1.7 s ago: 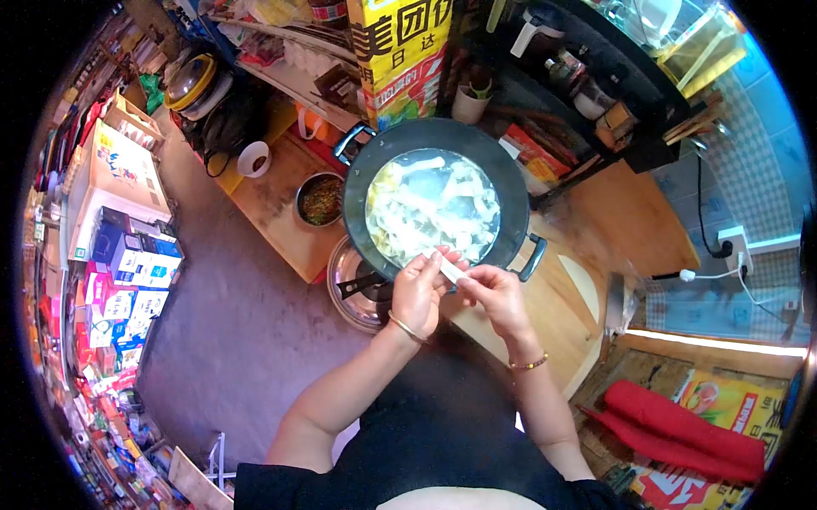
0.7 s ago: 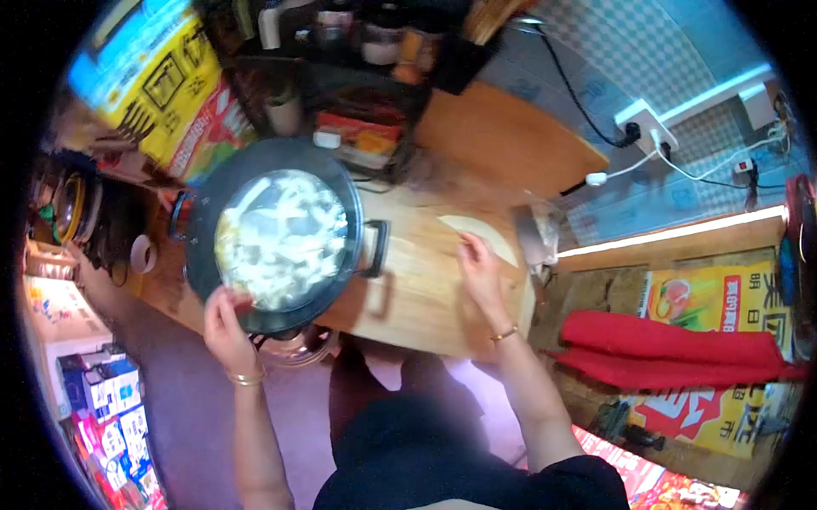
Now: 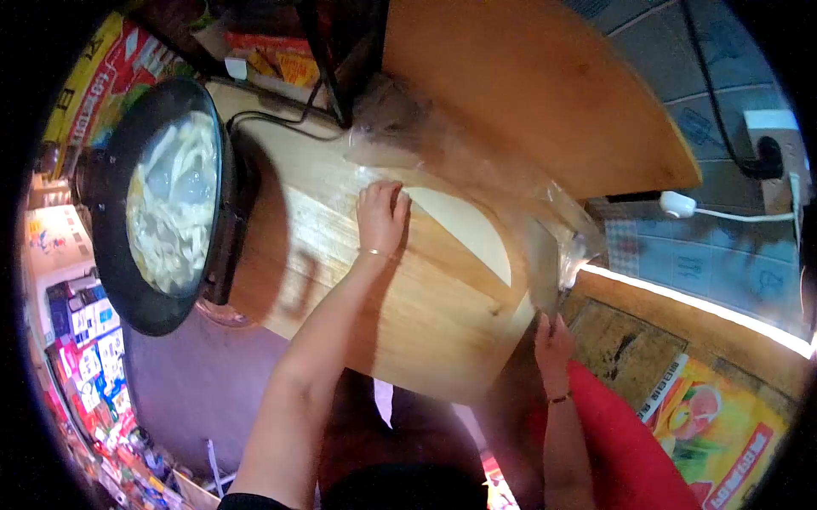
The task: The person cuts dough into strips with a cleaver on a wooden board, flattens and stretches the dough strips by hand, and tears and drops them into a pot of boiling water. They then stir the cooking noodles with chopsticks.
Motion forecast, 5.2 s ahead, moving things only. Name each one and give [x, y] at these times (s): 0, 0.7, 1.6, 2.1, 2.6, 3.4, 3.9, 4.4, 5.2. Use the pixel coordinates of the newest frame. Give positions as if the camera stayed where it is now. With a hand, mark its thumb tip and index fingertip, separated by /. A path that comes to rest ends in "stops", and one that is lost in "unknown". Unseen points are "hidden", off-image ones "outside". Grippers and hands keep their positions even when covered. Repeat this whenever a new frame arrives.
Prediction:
long white dough strip: hidden hidden [451, 226] [451, 226] [465, 236] [420, 276] [402, 297] stops
steel cleaver with wooden handle: [544, 274] [458, 217] [460, 219] [494, 255] [552, 230] [535, 234] stops
left hand: [404, 196]/[398, 185] [416, 191]/[402, 186] [416, 193]/[403, 187] [418, 192]/[406, 187] [411, 196]/[404, 189] [355, 275]/[356, 269] [276, 287]/[272, 277] [279, 285]/[268, 261] [278, 281]/[270, 262]
right hand: [544, 316]/[550, 301] [495, 249]/[500, 248] [494, 257]/[503, 256] [530, 292]/[535, 290] [554, 291]/[563, 269] [493, 303]/[493, 301] [331, 269]/[342, 243] [299, 255]/[316, 228] [317, 256]/[335, 227]

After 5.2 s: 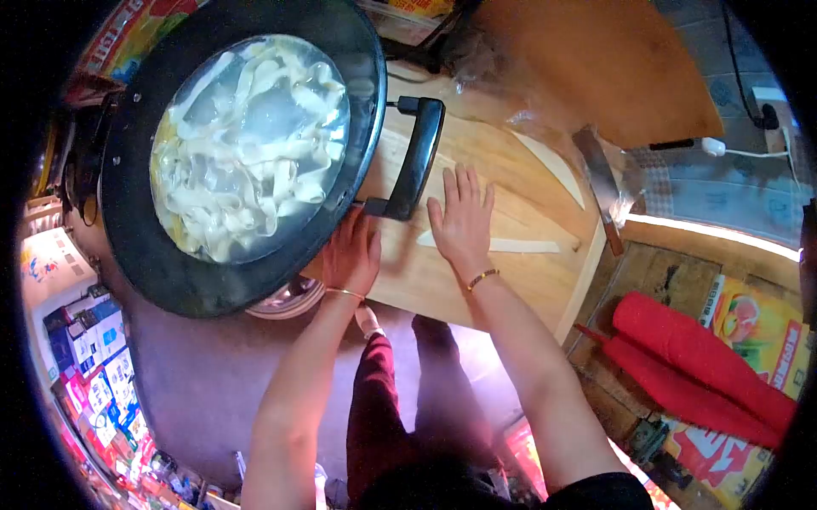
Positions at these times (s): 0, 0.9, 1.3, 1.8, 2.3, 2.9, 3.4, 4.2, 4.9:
left hand: [373, 231]/[362, 210] [377, 232]/[369, 213] [375, 233]/[369, 213] [376, 236]/[371, 217] [379, 233]/[372, 213] [379, 231]/[372, 212] [376, 231]/[371, 212] [367, 235]/[362, 217] [433, 239]/[426, 236]
right hand: [432, 194]/[452, 163] [485, 200]/[502, 175] [489, 204]/[503, 179] [512, 208]/[524, 185] [526, 210]/[536, 185] [553, 210]/[563, 188] [569, 216]/[581, 197] [413, 195]/[420, 162] [503, 248]/[504, 218]

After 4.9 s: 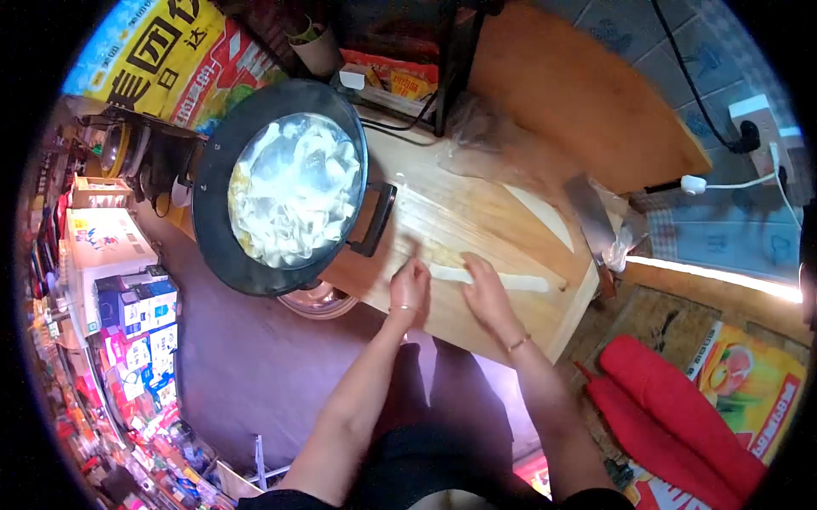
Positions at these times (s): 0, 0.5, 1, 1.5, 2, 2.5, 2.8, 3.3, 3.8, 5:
long white dough strip: [492, 279] [492, 281] [429, 301] [338, 295] [316, 289] [313, 269] [329, 268] [330, 275] [334, 269] [336, 247]
left hand: [423, 270]/[419, 268] [426, 271]/[420, 267] [400, 302]/[406, 287] [248, 314]/[262, 306] [202, 293]/[221, 291] [205, 270]/[225, 261] [227, 297]/[264, 317] [218, 270]/[240, 267] [225, 262]/[237, 261] [232, 247]/[250, 244]
right hand: [468, 281]/[470, 258] [449, 281]/[450, 260] [412, 314]/[407, 318] [265, 327]/[272, 328] [238, 332]/[245, 337] [245, 314]/[250, 319] [242, 301]/[243, 301] [269, 318]/[276, 319] [280, 317]/[288, 321] [260, 291]/[268, 294]

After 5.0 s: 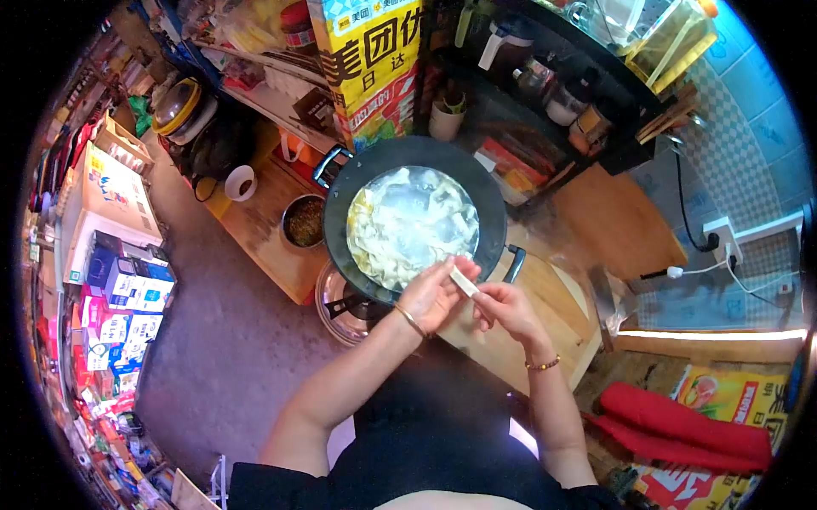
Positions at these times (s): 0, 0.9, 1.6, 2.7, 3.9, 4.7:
long white dough strip: [465, 283] [453, 258] [461, 266] [448, 261] [450, 268] [467, 289]
left hand: [447, 258]/[461, 260] [419, 226]/[434, 229] [437, 238]/[462, 251] [404, 217]/[422, 218] [406, 220]/[426, 224] [453, 264]/[472, 272]

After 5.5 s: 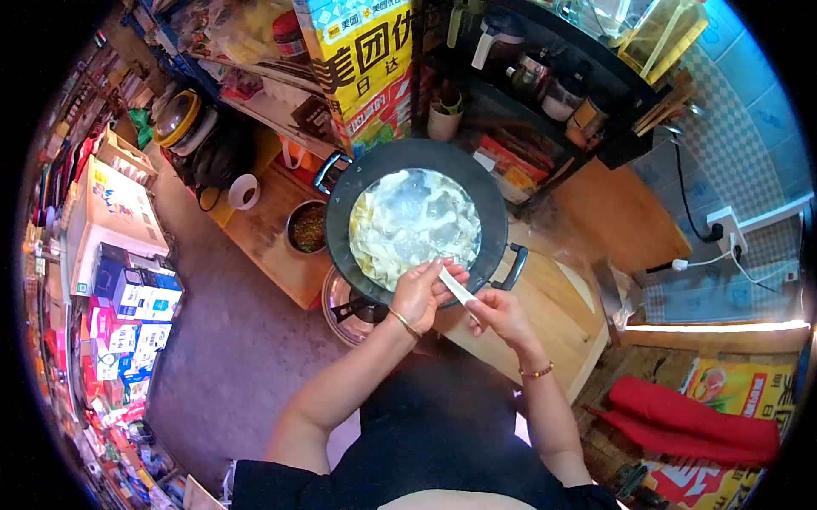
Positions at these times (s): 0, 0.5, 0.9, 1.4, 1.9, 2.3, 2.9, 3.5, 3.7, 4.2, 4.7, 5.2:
left hand: [437, 259]/[451, 262] [451, 272]/[465, 275] [418, 247]/[429, 243] [418, 247]/[430, 245] [436, 265]/[449, 269] [403, 240]/[420, 238] [422, 256]/[435, 257] [424, 260]/[437, 259] [410, 248]/[423, 244] [420, 258]/[436, 259] [431, 266]/[451, 269] [429, 262]/[461, 276]

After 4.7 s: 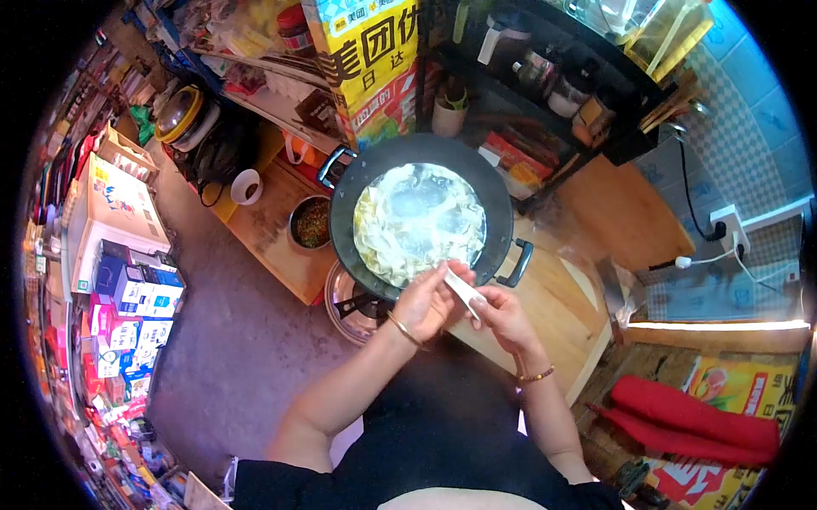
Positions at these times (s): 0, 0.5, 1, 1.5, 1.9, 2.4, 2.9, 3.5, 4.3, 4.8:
long white dough strip: [465, 289] [467, 283] [456, 280] [457, 283] [439, 234] hidden hidden hidden hidden hidden
steel cleaver with wooden handle: [611, 291] [611, 291] [611, 291] [611, 291] [611, 291] [611, 291] [614, 284] [604, 279] [590, 278] [589, 279]
left hand: [438, 261]/[458, 264] [436, 257]/[468, 271] [429, 249]/[440, 248] [431, 255]/[443, 252] [408, 205]/[419, 196] [453, 249]/[459, 252] [576, 255]/[577, 247] [570, 242]/[577, 234] [568, 239]/[568, 229] [567, 240]/[568, 232]
right hand: [473, 300]/[464, 300] [479, 292]/[474, 298] [480, 301]/[475, 302] [476, 299]/[470, 299] [476, 262]/[470, 261] [582, 296]/[588, 286] [622, 317]/[623, 303] [620, 301]/[621, 302] [610, 298]/[610, 297] [609, 299]/[611, 300]

